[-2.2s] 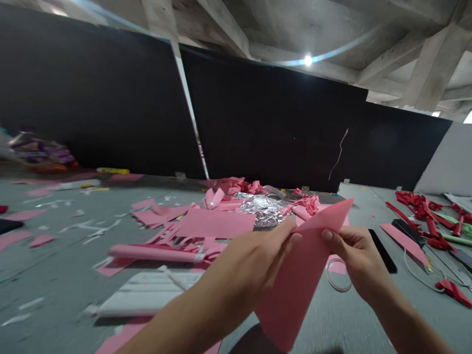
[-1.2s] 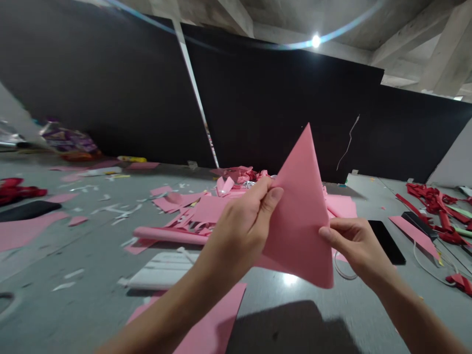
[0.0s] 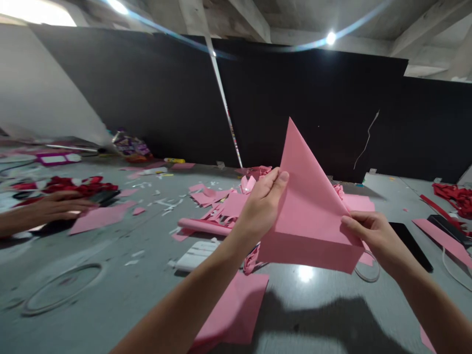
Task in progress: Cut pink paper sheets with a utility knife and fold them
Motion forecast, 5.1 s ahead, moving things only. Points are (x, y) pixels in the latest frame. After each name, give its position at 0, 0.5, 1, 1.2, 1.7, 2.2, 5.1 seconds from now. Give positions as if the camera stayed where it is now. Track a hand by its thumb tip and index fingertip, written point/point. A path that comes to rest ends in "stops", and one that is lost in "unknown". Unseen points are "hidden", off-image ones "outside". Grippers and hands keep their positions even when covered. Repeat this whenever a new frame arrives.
folded pink paper sheet: (308, 208) (308, 211) (304, 209) (313, 220) (348, 329) (337, 305) (344, 342)
left hand: (288, 172)/(288, 188) (281, 167)/(279, 188) (277, 165)/(268, 186) (283, 177)/(279, 195) outside outside outside
right hand: (338, 215)/(348, 240) (341, 214)/(350, 239) (347, 214)/(360, 237) (352, 222)/(366, 244) (381, 311)/(382, 305) (336, 346)/(321, 327) (320, 297)/(315, 262)

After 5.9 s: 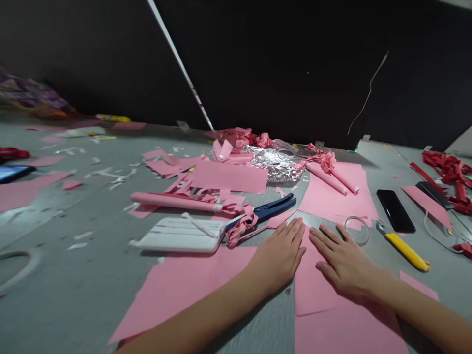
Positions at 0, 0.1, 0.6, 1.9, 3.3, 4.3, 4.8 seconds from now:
left hand: (304, 247)/(305, 226) (303, 246)/(305, 226) (303, 246)/(305, 225) (295, 267)/(314, 250) unknown
right hand: (316, 263)/(307, 235) (321, 265)/(310, 239) (350, 291)/(337, 259) (389, 318)/(381, 284) outside/(308, 328) (359, 318)/(343, 278) (385, 322)/(368, 284)

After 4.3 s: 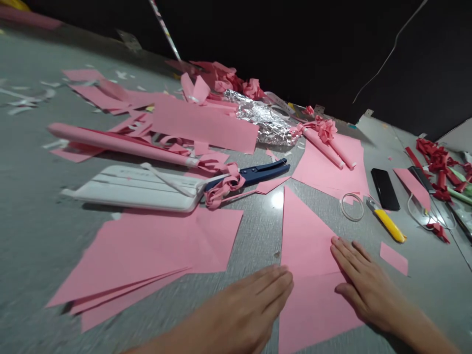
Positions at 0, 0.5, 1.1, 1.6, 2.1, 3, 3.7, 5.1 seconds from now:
folded pink paper sheet: (313, 270) (313, 270) (319, 276) (289, 257) (288, 257) (288, 257) (296, 270) (344, 346)
left hand: (277, 315)/(296, 290) (271, 311)/(298, 287) (286, 289)/(294, 289) (316, 342)/(324, 309) outside/(330, 313) outside/(329, 312) outside/(342, 335) unknown
right hand: (339, 279)/(331, 247) (360, 282)/(352, 253) (367, 297)/(358, 276) (336, 327)/(322, 304) (338, 292)/(319, 282) (328, 204)/(316, 196) (340, 254)/(326, 242) (344, 289)/(330, 283)

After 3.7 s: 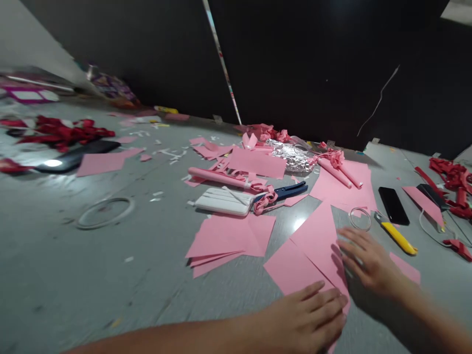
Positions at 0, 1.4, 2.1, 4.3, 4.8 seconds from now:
folded pink paper sheet: (310, 258) (343, 306) (338, 249) stops
curled pink paper strip with pointed tail: (265, 200) (265, 200) (297, 197) (306, 191) (308, 187)
right hand: (346, 254)/(334, 243) (352, 286)/(339, 278) (352, 280)/(342, 275) (336, 254)/(328, 251) (308, 189)/(312, 187)

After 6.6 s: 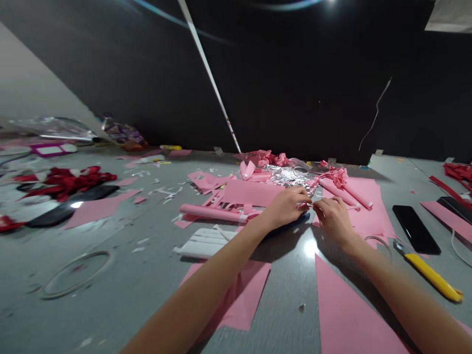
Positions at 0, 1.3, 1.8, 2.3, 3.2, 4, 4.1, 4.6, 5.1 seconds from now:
thin white tape roll: (378, 249) (378, 249) (370, 235) (319, 210) (323, 202) (325, 211) (330, 214) (327, 214) (328, 189)
curled pink paper strip with pointed tail: (307, 205) (305, 223) (295, 226) stops
left hand: (307, 206)/(313, 208) (305, 216)/(307, 221) (317, 208)/(324, 207) (314, 208)/(319, 206) (315, 197)/(312, 196) (318, 200)/(321, 208) (321, 205)/(329, 216) (320, 204)/(321, 211) (326, 200)/(330, 208)
right hand: (316, 207)/(310, 210) (348, 197)/(349, 207) (373, 246)/(373, 252) (320, 218)/(317, 220) (333, 218)/(324, 217) (333, 219)/(321, 219) (331, 218)/(324, 224) (333, 227)/(314, 219) (326, 210)/(318, 208)

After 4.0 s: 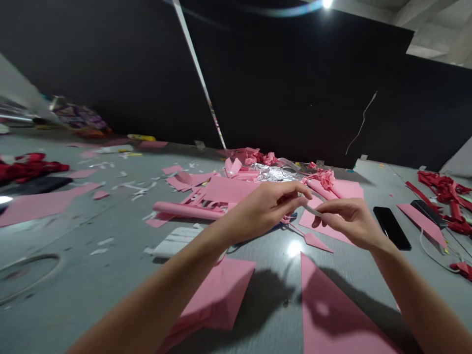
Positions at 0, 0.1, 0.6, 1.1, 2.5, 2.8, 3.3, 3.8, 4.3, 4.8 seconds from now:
thin white tape roll: (313, 210) (317, 213) (314, 214) (316, 190) hidden (322, 211) stops
curled pink paper strip with pointed tail: (289, 220) (289, 220) (289, 220) (289, 220) (289, 220) (289, 220) (289, 220) (280, 218) (274, 213) (276, 213)
small piece of tape: hidden hidden hidden hidden (294, 193) (302, 206) (303, 206) (302, 209) (295, 211) (288, 216)
left hand: (307, 200)/(309, 207) (309, 205)/(316, 215) (309, 203)/(309, 210) (314, 200)/(318, 207) (292, 198)/(298, 190) (292, 207)/(298, 206) (304, 211)/(301, 208) (290, 218)/(292, 217) (286, 213)/(290, 218) (285, 215)/(294, 219)
right hand: (320, 217)/(309, 218) (318, 216)/(311, 222) (319, 225)/(302, 218) (313, 209)/(306, 208) unknown

